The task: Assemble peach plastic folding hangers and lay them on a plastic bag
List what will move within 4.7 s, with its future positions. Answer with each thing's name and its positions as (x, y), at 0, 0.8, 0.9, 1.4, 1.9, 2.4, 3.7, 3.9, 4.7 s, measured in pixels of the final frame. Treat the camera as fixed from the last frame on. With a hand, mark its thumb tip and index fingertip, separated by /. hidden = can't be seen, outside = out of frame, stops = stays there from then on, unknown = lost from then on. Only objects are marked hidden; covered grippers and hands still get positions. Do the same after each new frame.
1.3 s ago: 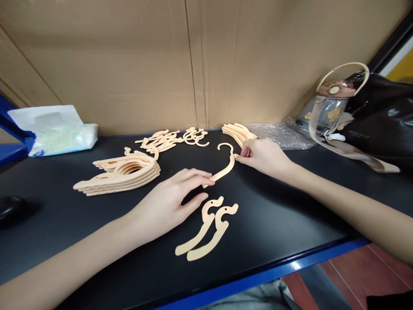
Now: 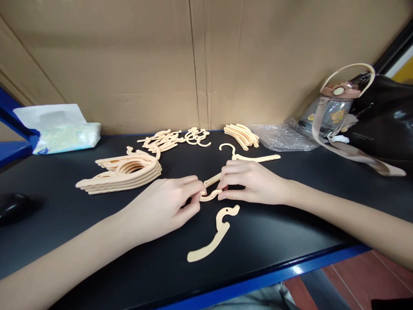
peach folding hanger body with hook: (235, 158) (232, 160) (232, 160) (237, 160) (236, 159) (238, 160) (235, 164) (235, 164) (238, 173)
peach hanger end piece: (204, 199) (195, 187) (195, 187) (193, 186) (193, 188) (197, 189) (199, 192) (199, 192) (194, 197)
left hand: (197, 195)/(198, 203) (193, 188)/(183, 200) (194, 189)/(183, 200) (206, 192)/(186, 195) (206, 192)/(187, 197) (205, 193)/(188, 201) (203, 195)/(188, 199) (203, 196)/(188, 200) (196, 197)/(194, 201)
right hand: (219, 198)/(221, 195) (218, 183)/(212, 175) (218, 182)/(214, 178) (214, 186)/(213, 185) (215, 187)/(213, 187) (215, 188)/(212, 190) (215, 190)/(210, 191) (215, 190)/(210, 190) (228, 192)/(222, 180)

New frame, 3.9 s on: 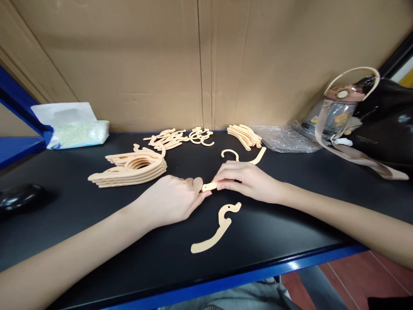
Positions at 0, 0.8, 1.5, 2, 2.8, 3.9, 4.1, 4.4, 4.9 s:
peach folding hanger body with hook: (237, 163) (240, 172) (235, 171) (230, 173) (214, 183) (209, 181) (207, 183) (198, 175) (186, 172)
peach hanger end piece: (202, 189) (198, 193) (213, 178) (209, 171) (203, 160) (209, 168) (212, 169) (214, 165) (199, 162)
peach hanger end piece: (221, 230) (221, 230) (221, 230) (221, 230) (221, 230) (243, 180) (245, 176) (246, 170) (239, 175)
left hand: (207, 192)/(192, 196) (200, 193)/(197, 197) (206, 187)/(212, 181) (197, 180)/(210, 179) (205, 182)/(209, 176) (209, 190)/(216, 185) (212, 192)/(214, 186) (219, 187)/(217, 189) (226, 183)/(222, 184)
right hand: (218, 187)/(213, 187) (230, 189)/(225, 178) (236, 174)/(233, 168) (233, 176)/(231, 171) (224, 192)/(218, 196) (243, 186)/(247, 188) (241, 181)/(247, 183) (240, 179)/(241, 180) (239, 177)/(241, 179)

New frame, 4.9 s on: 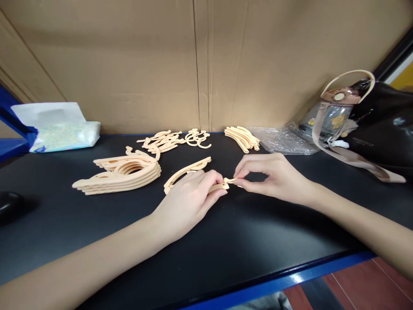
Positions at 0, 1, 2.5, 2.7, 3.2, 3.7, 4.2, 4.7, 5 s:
peach folding hanger body with hook: (181, 178) (177, 182) (174, 183) (173, 183) (175, 187) stops
peach hanger end piece: (195, 166) (193, 158) (183, 156) (181, 156) (176, 157) (175, 158) stops
peach hanger end piece: (237, 181) (247, 189) (239, 192) (238, 194) (249, 189) (250, 193) (251, 195) (252, 194) (248, 197)
left hand: (223, 189)/(220, 190) (226, 193)/(232, 190) (224, 193)/(227, 192) (224, 195)/(228, 193) (229, 196)/(233, 195) (229, 196)/(233, 197) stops
right hand: (238, 182)/(239, 185) (237, 196)/(232, 189) (239, 203)/(230, 192) (236, 207)/(228, 197) (235, 204)/(233, 199) (235, 207)/(241, 204) (237, 210)/(243, 207) (238, 212)/(243, 210) (240, 211)/(240, 212)

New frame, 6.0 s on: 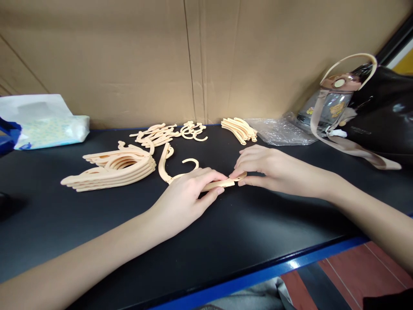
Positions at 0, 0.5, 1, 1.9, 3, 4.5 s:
peach folding hanger body with hook: (172, 180) (177, 178) (195, 173) (199, 177) (217, 173) (225, 181)
peach hanger end piece: (166, 153) (170, 154) (175, 152) (180, 151) hidden hidden
peach hanger end piece: (243, 177) (235, 181) (256, 175) (235, 168) (226, 164) hidden
left hand: (223, 188)/(230, 185) (225, 186)/(227, 184) (212, 182)/(214, 180) (197, 164)/(202, 160) (209, 183)/(221, 167) (223, 201)/(223, 162)
right hand: (239, 184)/(233, 184) (235, 183)/(236, 181) (244, 179)/(250, 178) (247, 186)/(247, 186) (230, 185)/(224, 164) (227, 187)/(211, 157)

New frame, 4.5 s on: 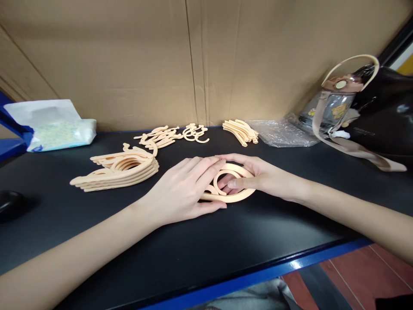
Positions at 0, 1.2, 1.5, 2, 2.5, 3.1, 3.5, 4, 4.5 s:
peach folding hanger body with hook: (226, 182) (231, 190) (233, 191) (229, 185) (227, 180) (228, 185) (230, 192) stops
left hand: (224, 201)/(224, 164) (230, 207)/(233, 168) (231, 215)/(233, 168) (227, 203)/(231, 161) (225, 201)/(229, 160) (224, 206)/(233, 164) (224, 209)/(238, 172) (228, 212)/(241, 172) (226, 204)/(239, 170)
right hand: (228, 188)/(212, 158) (220, 185)/(213, 174) (222, 183)/(213, 174) (225, 171)/(213, 168) (229, 182)/(212, 164) (227, 190)/(215, 169) (222, 196)/(220, 194) (224, 205)/(224, 198) (224, 201)/(223, 191)

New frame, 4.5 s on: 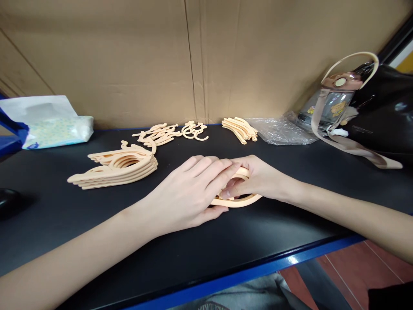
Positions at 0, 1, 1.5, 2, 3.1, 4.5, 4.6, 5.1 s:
peach folding hanger body with hook: (231, 189) (112, 142) (113, 158) (116, 159) (116, 159) (112, 162) stops
pair of peach hanger end pieces: hidden hidden hidden hidden (166, 136) (164, 144) (163, 147) (196, 168)
left hand: (225, 201)/(238, 167) (111, 153)/(112, 129) (113, 162)/(118, 144) (119, 163)/(122, 142) (121, 166)/(122, 141) (207, 223)/(218, 194) (208, 221)/(218, 194) (206, 220)/(219, 200)
right hand: (223, 198)/(222, 188) (223, 165)/(216, 163) (223, 167)/(216, 164) (225, 171)/(216, 168) (224, 176)/(217, 171) (171, 145)/(169, 143) (169, 147)/(173, 146) (188, 165)/(203, 166)

